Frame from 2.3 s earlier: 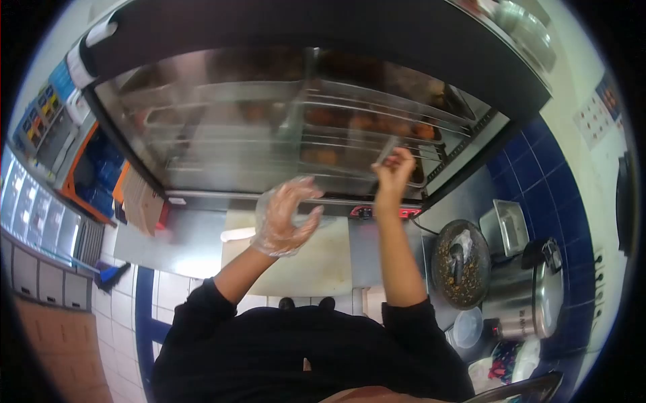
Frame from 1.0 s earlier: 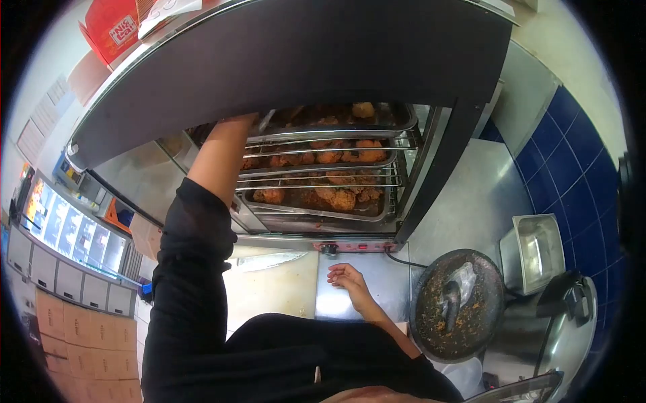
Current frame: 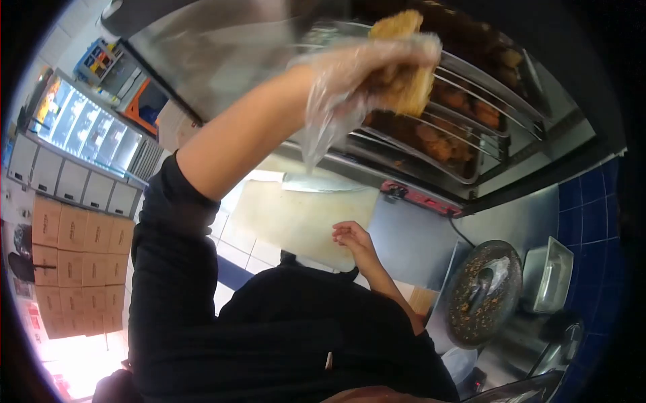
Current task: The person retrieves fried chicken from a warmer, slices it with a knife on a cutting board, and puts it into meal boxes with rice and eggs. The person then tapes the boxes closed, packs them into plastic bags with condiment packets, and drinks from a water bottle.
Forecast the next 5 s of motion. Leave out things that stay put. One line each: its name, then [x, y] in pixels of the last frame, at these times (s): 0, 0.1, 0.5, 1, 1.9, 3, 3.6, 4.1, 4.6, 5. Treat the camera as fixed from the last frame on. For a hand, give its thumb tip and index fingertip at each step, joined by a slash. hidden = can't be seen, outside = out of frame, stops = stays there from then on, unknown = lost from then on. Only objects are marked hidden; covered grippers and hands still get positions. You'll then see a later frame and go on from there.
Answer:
white-handled knife: [308, 182] [308, 182] [336, 185] [356, 229] hidden [332, 239] [327, 266] [333, 256] [343, 244] [311, 220]
fried chicken pieces: [404, 65] [312, 105] [207, 201] [251, 194] [271, 186] [297, 217] [297, 219] [297, 214] [280, 196] [279, 205]
left hand: [433, 55]/[424, 60] [333, 100]/[341, 98] [209, 198]/[216, 193] [248, 206]/[247, 190] [277, 206]/[283, 203] [302, 193]/[296, 188] [299, 210]/[295, 207] [295, 203]/[297, 198] [275, 200]/[282, 181] [262, 169]/[265, 161]
right hand: [339, 236]/[335, 226] [301, 233]/[301, 224] [257, 174]/[260, 167] [279, 262]/[275, 249] [297, 263]/[304, 257] [309, 230]/[316, 249] [309, 257]/[320, 272] [311, 251]/[316, 265] [326, 260]/[331, 273] [287, 212]/[300, 225]

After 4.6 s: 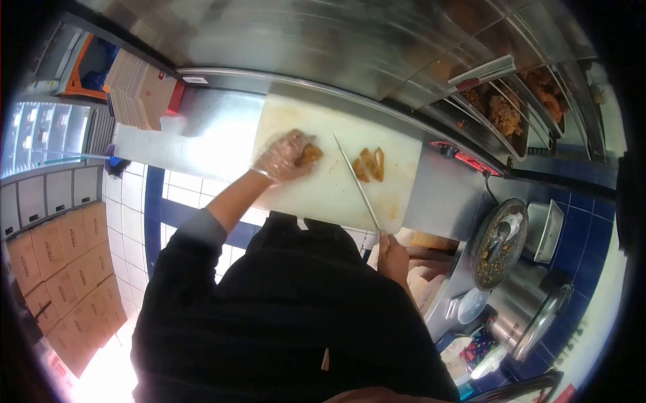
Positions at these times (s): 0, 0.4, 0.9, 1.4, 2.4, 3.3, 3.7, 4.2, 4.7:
white-handled knife: [361, 189] [319, 165] [300, 156] [283, 160] [383, 289] [420, 371] [399, 398] [433, 398] [513, 322]
fried chicken pieces: [308, 155] [302, 163] [302, 163] [302, 163] [354, 181] [466, 356] [447, 358] [453, 355] hidden
left hand: [310, 165]/[314, 138] [291, 127]/[293, 114] [277, 125]/[274, 128] [262, 138]/[263, 123] [352, 192]/[368, 187] [464, 364]/[468, 362] [442, 360]/[446, 361] [523, 333]/[538, 332] unknown
right hand: [383, 233]/[384, 243] [337, 185]/[350, 196] [317, 178]/[333, 190] [299, 184]/[316, 194] [363, 322]/[345, 319] [394, 388]/[383, 386] outside/[376, 401] [413, 399]/[411, 390] [487, 337]/[477, 321]

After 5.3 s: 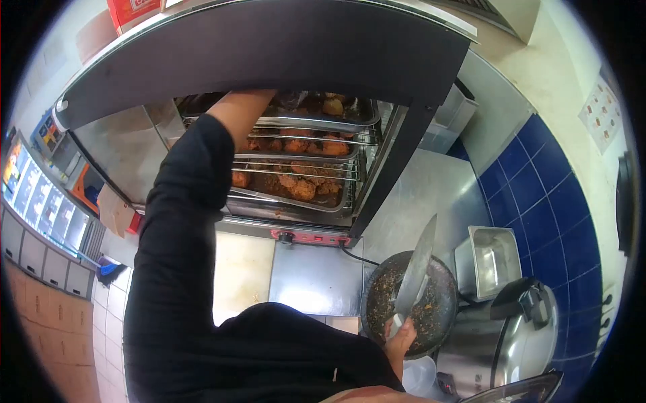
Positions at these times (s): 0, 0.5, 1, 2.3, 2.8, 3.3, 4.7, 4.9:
white-handled knife: [414, 277] [392, 259] [333, 258] [205, 264] [219, 269] [223, 261] [206, 284] [193, 271]
fried chicken fillet: hidden hidden [215, 237] [214, 273] stops
left hand: [297, 50]/[287, 40] [272, 79]/[256, 58] [213, 253]/[207, 209] [201, 244]/[197, 245] [210, 249]/[205, 252] [209, 245]/[205, 247] [197, 263]/[194, 262] [184, 253]/[183, 249]
right hand: [407, 321]/[391, 323] [401, 299]/[385, 306] [347, 300]/[342, 305] [211, 275]/[226, 287] [226, 278]/[241, 287] [231, 267]/[248, 275] [212, 295]/[227, 304] [201, 282]/[215, 292]

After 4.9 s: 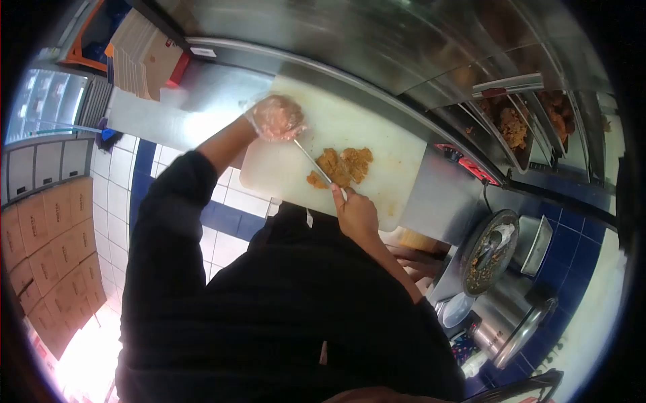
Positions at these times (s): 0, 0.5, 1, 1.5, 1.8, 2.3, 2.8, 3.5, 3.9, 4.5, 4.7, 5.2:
white-handled knife: [317, 166] [412, 191] [384, 182] [381, 157] [379, 142] stops
fried chicken fillet: [340, 167] [356, 170] [328, 138] [426, 230] [420, 371] [402, 378] stops
left hand: [300, 133]/[294, 125] [329, 200]/[368, 191] [349, 141]/[351, 135] [456, 233]/[457, 240] [436, 378]/[433, 380] [397, 386]/[407, 388] [402, 381]/[407, 375] [393, 386]/[396, 386] [394, 393]/[399, 390] [344, 395]/[367, 367] [259, 342]/[307, 323] [179, 203]/[222, 190]
right hand: [337, 191]/[348, 203] [417, 251]/[406, 258] [391, 223]/[403, 230] [381, 274]/[392, 266] [329, 339]/[334, 331] [323, 357]/[326, 350] [334, 349]/[329, 343] [328, 349]/[324, 344] [352, 369]/[352, 366] [364, 365]/[370, 364] [320, 318]/[326, 318] [331, 204]/[334, 202]

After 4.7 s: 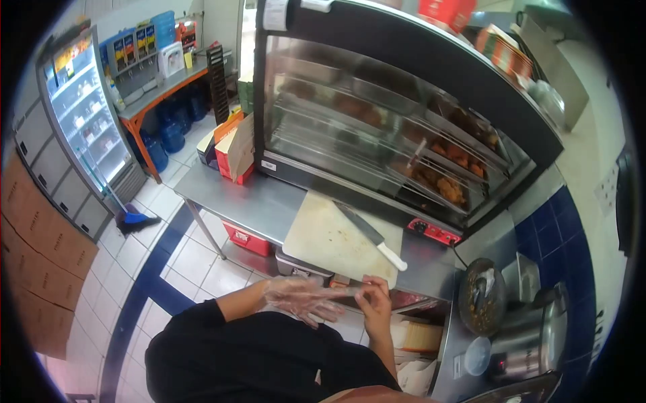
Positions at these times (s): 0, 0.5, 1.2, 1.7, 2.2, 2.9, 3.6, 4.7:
sliding glass warmer door: [348, 126] [348, 126] [348, 126] [348, 126] [396, 141] [454, 171] [460, 177] [460, 177]
white order receipt: [316, 4] [316, 4] [316, 4] [316, 4] [316, 4] [331, 17] [403, 344] outside
left hand: [318, 286]/[347, 299] [271, 212]/[292, 219] [309, 213]/[299, 206] [335, 190]/[332, 181] outside [349, 12]/[327, 4] [395, 351]/[416, 331] outside
right hand: [356, 297]/[360, 296] [350, 242]/[352, 242] [389, 274]/[398, 265] [405, 191]/[418, 189] [448, 166]/[457, 170] [498, 202]/[510, 208] [406, 352]/[403, 351] outside

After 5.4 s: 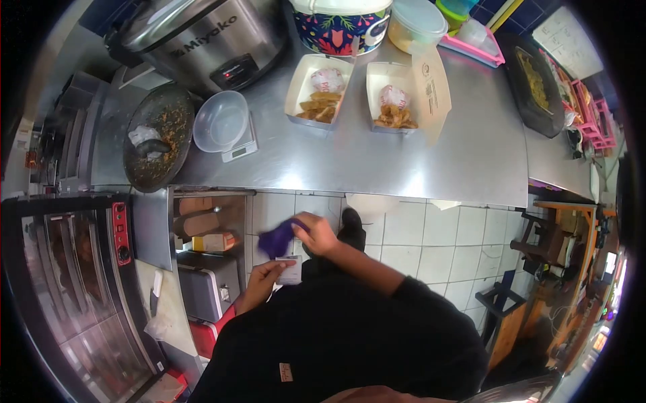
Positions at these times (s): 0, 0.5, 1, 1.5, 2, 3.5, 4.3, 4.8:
fried chicken pieces: [319, 106] [319, 106] [319, 106] [319, 110] [410, 151] [551, 148] stops
fried chicken fillet: [395, 117] [395, 117] [395, 117] [394, 112] [493, 196] hidden hidden [614, 172]
paper meal box with orange lid: [319, 92] [319, 92] [319, 92] [317, 92] [393, 140] [544, 146] stops
paper meal box: [394, 98] [394, 98] [394, 98] [399, 94] [479, 178] [590, 160] stops
white order receipt: [289, 270] [249, 254] [277, 185] [356, 193] [416, 200] [608, 156] [612, 149] [615, 154]
purple cloth: [280, 238] [360, 143] [420, 174] [481, 121] [481, 121] [481, 121] [481, 121] hidden
left hand: [286, 269]/[292, 264] [248, 255]/[251, 247] [274, 166]/[275, 151] [306, 134]/[306, 125] [427, 180]/[429, 172] [608, 155]/[607, 148] [611, 155]/[613, 141] [613, 163]/[615, 146]
right hand: [300, 222]/[300, 217] [346, 139]/[359, 124] [437, 172]/[441, 171] [399, 142]/[406, 129] [500, 193]/[501, 190] [605, 140]/[605, 139] [591, 114]/[591, 114] [590, 116]/[591, 117]

